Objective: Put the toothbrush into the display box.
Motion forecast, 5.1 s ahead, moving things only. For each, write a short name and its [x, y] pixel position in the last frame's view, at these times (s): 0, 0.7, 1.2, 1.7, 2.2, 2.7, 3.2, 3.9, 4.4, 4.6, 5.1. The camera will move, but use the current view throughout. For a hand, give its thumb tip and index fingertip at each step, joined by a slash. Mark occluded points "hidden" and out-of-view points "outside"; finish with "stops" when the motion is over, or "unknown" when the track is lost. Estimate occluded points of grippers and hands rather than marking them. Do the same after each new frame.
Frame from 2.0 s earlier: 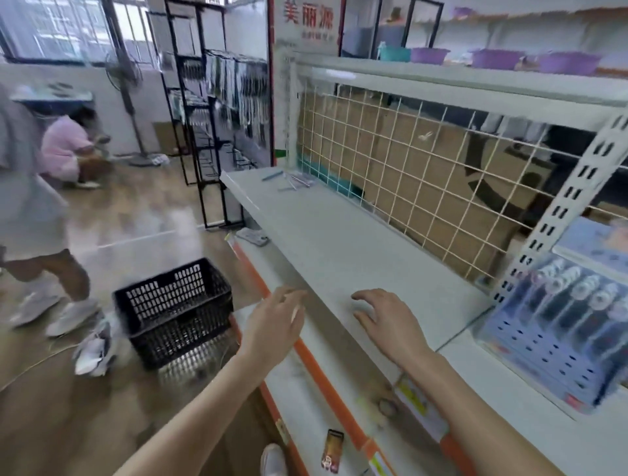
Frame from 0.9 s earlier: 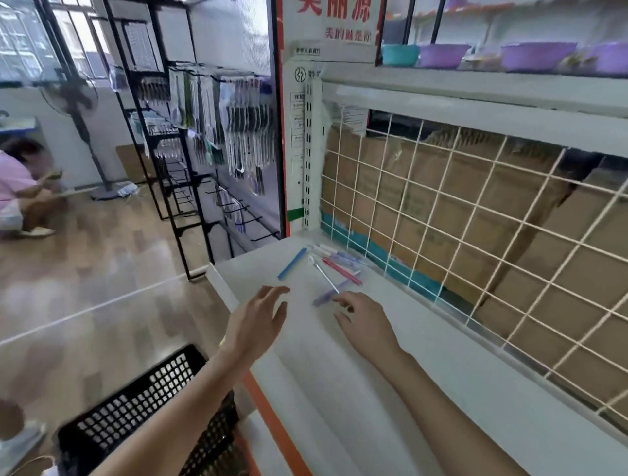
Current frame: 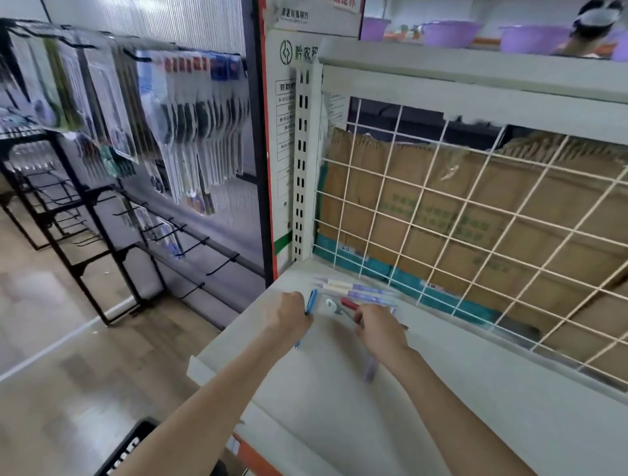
blue pen: [307, 315] [396, 331] outside outside outside outside outside outside outside outside outside
pale mint pen with oval top: [344, 313] [434, 334] outside outside hidden hidden outside outside outside outside outside
left hand: [305, 312]/[295, 318] [393, 333]/[397, 329] outside/[624, 372] outside outside outside outside outside outside outside outside
right hand: [360, 324]/[355, 324] [432, 335]/[424, 332] outside outside outside unknown

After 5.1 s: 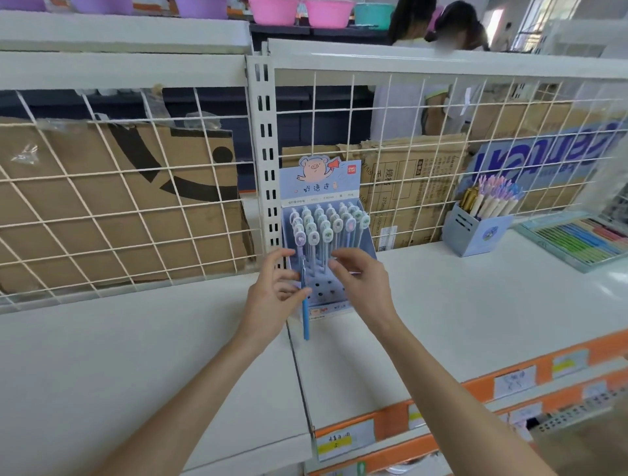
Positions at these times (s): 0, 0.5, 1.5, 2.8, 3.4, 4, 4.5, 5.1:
blue pen: [304, 299] [429, 305] outside [618, 223] [607, 232] [593, 238] [596, 238] [598, 235]
left hand: [312, 289]/[296, 251] [416, 297]/[409, 266] outside outside/[623, 236] [624, 256]/[611, 241] [624, 256]/[604, 245] [624, 255]/[604, 245] outside/[610, 226]
right hand: [332, 263]/[331, 253] [422, 273]/[431, 266] outside [591, 206]/[602, 203] [582, 212]/[581, 212] [572, 219]/[568, 222] [576, 219]/[572, 221] [588, 214]/[577, 210]

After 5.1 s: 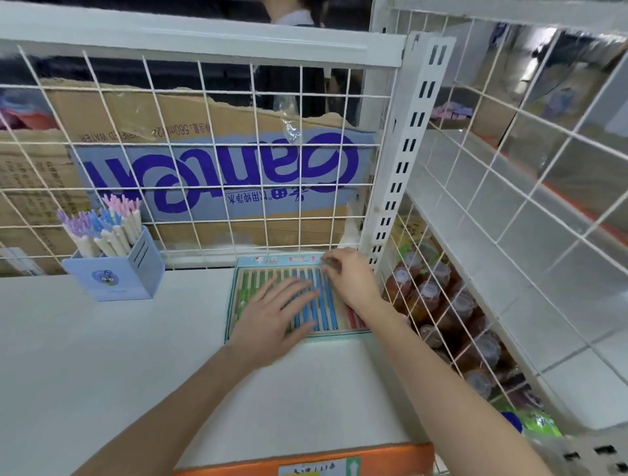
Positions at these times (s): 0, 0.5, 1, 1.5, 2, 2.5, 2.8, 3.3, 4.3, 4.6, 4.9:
left hand: [316, 313]/[317, 290] [135, 345]/[131, 325] outside outside outside outside outside outside outside outside outside
right hand: [324, 264]/[321, 256] [173, 356]/[171, 315] outside outside outside outside outside outside outside outside outside

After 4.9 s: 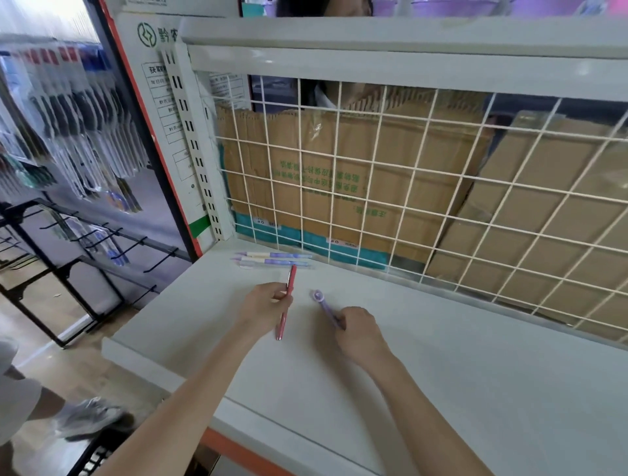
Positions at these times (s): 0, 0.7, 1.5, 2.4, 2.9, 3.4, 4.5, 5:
red pen: [286, 302] [602, 390] outside outside outside outside outside outside
lavender pen with oval top: [331, 313] outside outside outside outside outside outside outside
left hand: [288, 297]/[290, 290] [621, 391]/[623, 380] outside outside outside outside outside outside
right hand: [343, 327]/[339, 329] outside outside outside outside outside outside outside

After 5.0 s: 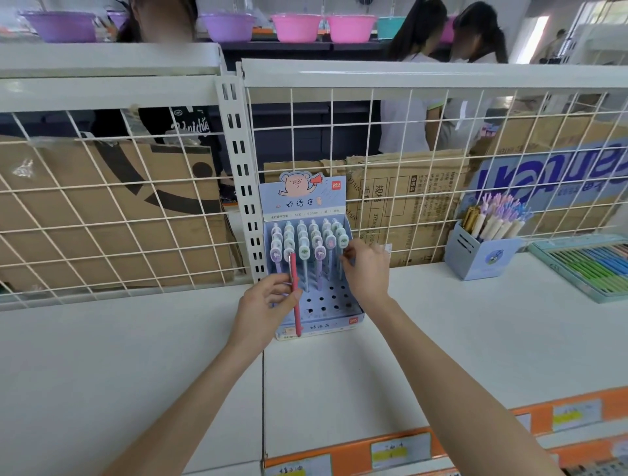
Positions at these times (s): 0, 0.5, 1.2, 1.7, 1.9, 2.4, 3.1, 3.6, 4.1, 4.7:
red pen: [295, 294] [328, 315] [570, 380] outside outside outside outside outside outside outside
left hand: [300, 292]/[296, 279] [333, 313]/[330, 298] [506, 350]/[510, 333] outside outside outside outside outside outside outside
right hand: [344, 251]/[348, 250] [349, 272]/[349, 265] [549, 331]/[560, 323] outside outside outside [622, 233]/[627, 235] [623, 236]/[626, 237] [615, 244]/[609, 245] [611, 247]/[610, 247]

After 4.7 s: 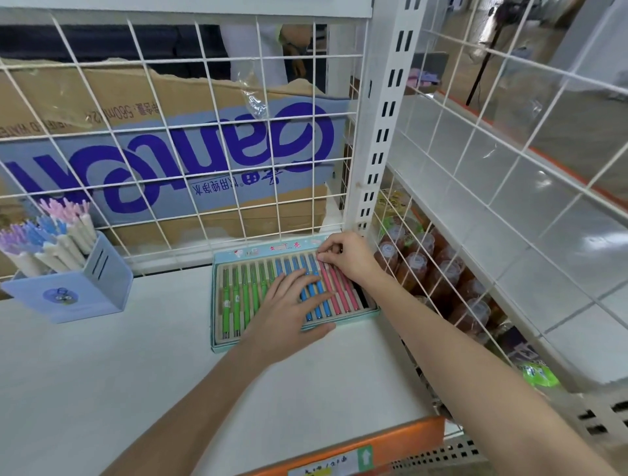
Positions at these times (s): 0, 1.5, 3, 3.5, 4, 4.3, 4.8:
left hand: [334, 320]/[332, 289] [205, 329]/[199, 303] unknown
right hand: [316, 255]/[317, 255] [250, 292]/[233, 266] unknown

